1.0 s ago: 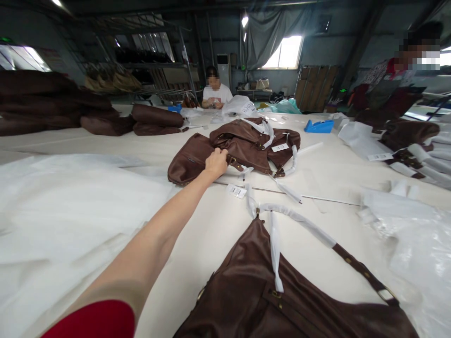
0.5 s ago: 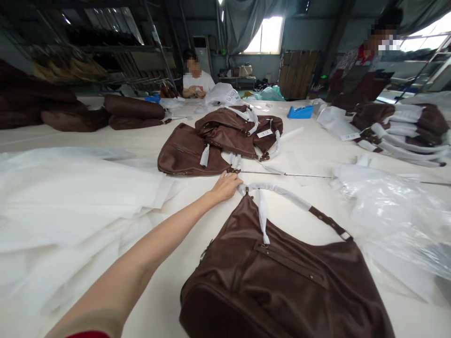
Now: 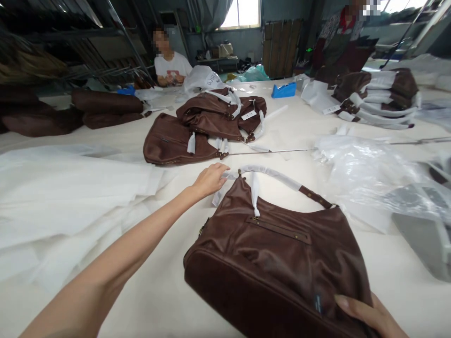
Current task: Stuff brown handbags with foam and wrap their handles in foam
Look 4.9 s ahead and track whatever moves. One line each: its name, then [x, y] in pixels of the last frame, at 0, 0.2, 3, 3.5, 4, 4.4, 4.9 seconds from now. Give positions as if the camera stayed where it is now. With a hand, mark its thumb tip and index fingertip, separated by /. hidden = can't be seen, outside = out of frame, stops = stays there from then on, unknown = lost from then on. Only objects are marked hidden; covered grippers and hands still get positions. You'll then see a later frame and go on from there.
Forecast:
brown handbag with wrapped strap: [278, 263] [277, 266] [254, 245] [252, 263] [251, 237] [260, 230] [274, 213]
left hand: [225, 179]/[230, 172] [246, 188]/[244, 185] unknown
right hand: [340, 289]/[329, 263] [339, 282]/[327, 263] [331, 249]/[330, 229] [342, 248]/[343, 224] [307, 210]/[301, 204] [320, 191]/[317, 187] [302, 176]/[299, 159]

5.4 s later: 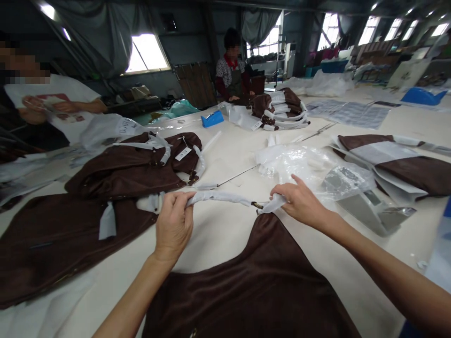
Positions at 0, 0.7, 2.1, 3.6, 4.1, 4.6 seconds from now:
brown handbag with wrapped strap: [247, 293] [237, 337] outside outside outside outside
left hand: [190, 202]/[195, 194] [179, 238]/[179, 228] [200, 242]/[201, 242] unknown
right hand: [281, 203]/[273, 203] [296, 277]/[283, 255] [294, 237]/[297, 241] [336, 314]/[304, 269] unknown

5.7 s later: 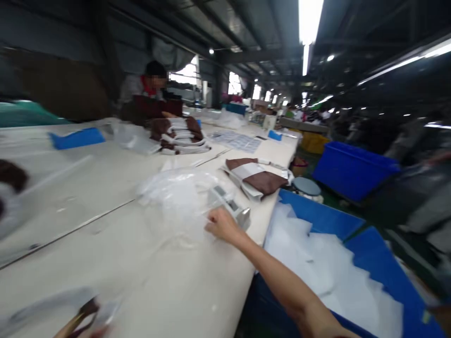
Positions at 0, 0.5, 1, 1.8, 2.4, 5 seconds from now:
small white foam sheet: hidden hidden [175, 264] [90, 336] outside outside

